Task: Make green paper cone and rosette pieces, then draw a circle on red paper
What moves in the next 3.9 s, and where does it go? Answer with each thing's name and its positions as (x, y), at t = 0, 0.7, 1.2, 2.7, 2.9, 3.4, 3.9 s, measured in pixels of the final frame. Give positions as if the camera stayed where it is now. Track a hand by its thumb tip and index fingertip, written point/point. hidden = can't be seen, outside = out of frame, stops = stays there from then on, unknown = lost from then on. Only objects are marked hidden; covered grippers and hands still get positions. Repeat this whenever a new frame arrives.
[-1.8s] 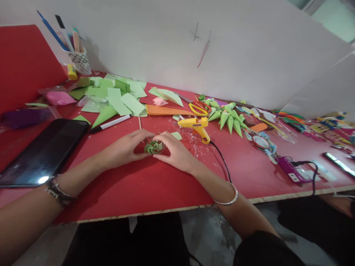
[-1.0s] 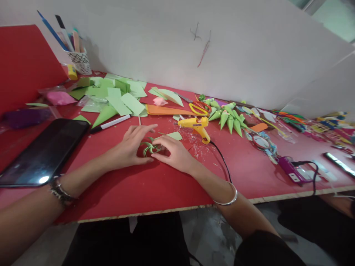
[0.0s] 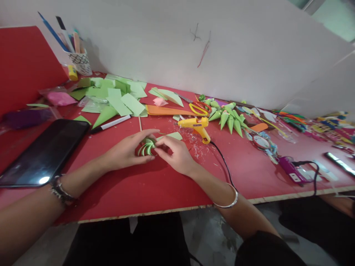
green paper rosette: (146, 149) (148, 148) (145, 150) (152, 141) stops
left hand: (152, 156)/(158, 132) (151, 154)/(160, 140) (149, 155)/(160, 135) (150, 155)/(150, 122) (151, 156)/(151, 122) (147, 153)/(147, 138) (146, 147)/(145, 138)

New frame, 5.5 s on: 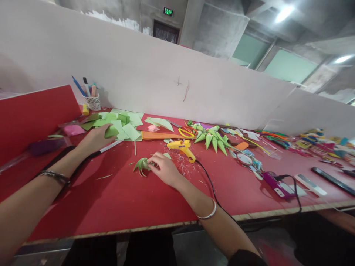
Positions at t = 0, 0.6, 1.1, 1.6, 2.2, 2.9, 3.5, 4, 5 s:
green paper cone: hidden hidden (143, 153) (143, 154) (138, 159) (136, 160) (118, 144) (128, 153) (134, 157)
green paper cone: (111, 132) (138, 160) (126, 158) (115, 148) stops
yellow hot glue gun: (182, 147) (182, 147) (182, 147) (182, 147) (182, 147) (182, 147) (181, 146) (184, 134) (164, 148)
left hand: (120, 136)/(116, 127) (142, 167)/(147, 153) (134, 163)/(136, 141) (121, 153)/(120, 134) (140, 155)/(149, 164) (147, 171)/(141, 176) (133, 148)/(124, 156) (135, 155)/(126, 154) (136, 158)/(130, 156)
right hand: (149, 166)/(147, 166) (146, 165)/(145, 169) (154, 157)/(152, 161) (156, 155)/(155, 159) (152, 163)/(151, 165) (170, 152)/(170, 147) (184, 155)/(184, 149) (175, 143)/(181, 145) (168, 154)/(168, 150)

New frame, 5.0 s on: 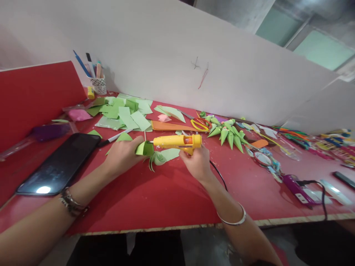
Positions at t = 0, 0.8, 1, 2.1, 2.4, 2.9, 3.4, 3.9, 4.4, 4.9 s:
green paper cone: (144, 149) (139, 145) (139, 146) (141, 148) (142, 148) (139, 145) (139, 148) (140, 149) (138, 149) (137, 154)
yellow hot glue gun: (180, 142) (179, 141) (179, 141) (177, 141) (177, 141) (177, 140) (172, 144) (179, 140) (175, 144) (172, 146)
left hand: (147, 151)/(140, 148) (141, 148)/(138, 143) (140, 147)/(137, 144) (145, 150)/(140, 150) (144, 151)/(140, 151) (143, 147)/(140, 146) (142, 149)/(140, 148) (143, 149)/(140, 149) (136, 147)/(133, 147) (137, 149)/(136, 151)
right hand: (184, 149)/(183, 144) (186, 149)/(184, 140) (186, 150)/(183, 141) (172, 152)/(176, 150) (175, 150)/(178, 151) (185, 150)/(180, 143) (179, 154)/(175, 148) (184, 150)/(181, 145) (180, 152)/(179, 142) (171, 157)/(174, 152)

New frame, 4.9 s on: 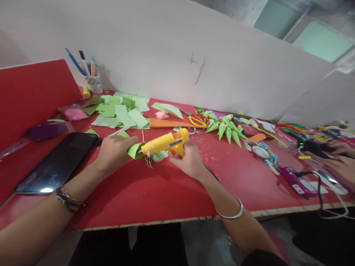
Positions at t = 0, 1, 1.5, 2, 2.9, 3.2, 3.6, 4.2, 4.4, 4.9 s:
green paper rosette: (154, 157) (154, 157) (154, 157) (154, 157) (157, 157) (160, 155) (162, 150) (165, 145) (162, 146) (159, 150)
green paper cone: (135, 151) (132, 140) (133, 139) (133, 138) (133, 137) (136, 140) (140, 144) (144, 148) (147, 150) (148, 152)
yellow hot glue gun: (169, 142) (183, 130) (183, 132) stops
right hand: (169, 153)/(171, 148) (182, 140)/(185, 138) (182, 140)/(189, 130) (163, 152)/(165, 138) (154, 156)/(151, 157) (155, 158)/(153, 155) (160, 152)/(157, 146) (162, 147)/(162, 142) (159, 147)/(161, 144) (155, 150)/(158, 146)

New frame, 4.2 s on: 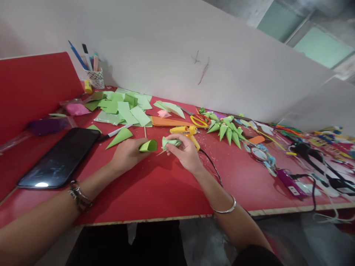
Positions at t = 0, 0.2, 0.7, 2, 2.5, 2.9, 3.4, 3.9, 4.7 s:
green paper rosette: (170, 143) (166, 145) (164, 148) (166, 151) (164, 152) (161, 150) stops
green paper cone: (148, 146) (150, 148) (151, 150) (152, 151) (150, 152) stops
left hand: (151, 151)/(147, 152) (154, 152)/(149, 153) (157, 154)/(154, 153) (155, 155)/(151, 157) (156, 156)/(154, 156) (156, 155)/(155, 154) (155, 156)/(155, 156) (155, 160)/(153, 161) (157, 157)/(155, 157)
right hand: (166, 146)/(166, 141) (164, 146)/(165, 142) (160, 148)/(163, 144) (162, 149)/(160, 149) (160, 154)/(159, 149) (162, 152)/(162, 148) (160, 154)/(160, 152) (166, 151)/(166, 149) (164, 154)/(166, 150)

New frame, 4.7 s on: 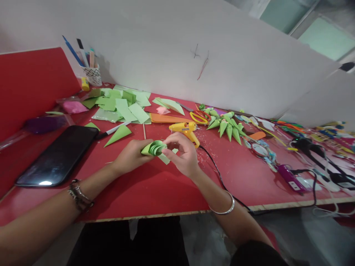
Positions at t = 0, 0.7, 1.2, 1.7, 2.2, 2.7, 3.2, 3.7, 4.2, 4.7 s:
green paper rosette: (158, 148) (163, 145) (162, 146) (159, 146) (153, 151) (146, 152) (141, 135) (146, 121) (159, 142) (163, 144)
green paper cone: (147, 150) (150, 148) (150, 149) (147, 149) (145, 152) (139, 155) (138, 142) (143, 133) (154, 150) (158, 151)
left hand: (155, 154)/(154, 154) (154, 151)/(152, 155) (152, 152)/(152, 154) (154, 153)/(154, 154) (157, 154)/(154, 155) (153, 154)/(147, 156) (156, 147)/(146, 151) (155, 142)/(147, 152) (158, 158)/(159, 159) (158, 160)/(156, 161)
right hand: (162, 150)/(164, 147) (174, 139)/(170, 140) (171, 140)/(174, 134) (170, 145)/(172, 136) (162, 152)/(162, 148) (168, 144)/(173, 144) (163, 146)/(167, 151) (161, 144)/(159, 148) (152, 154)/(156, 144) (153, 152)/(157, 147)

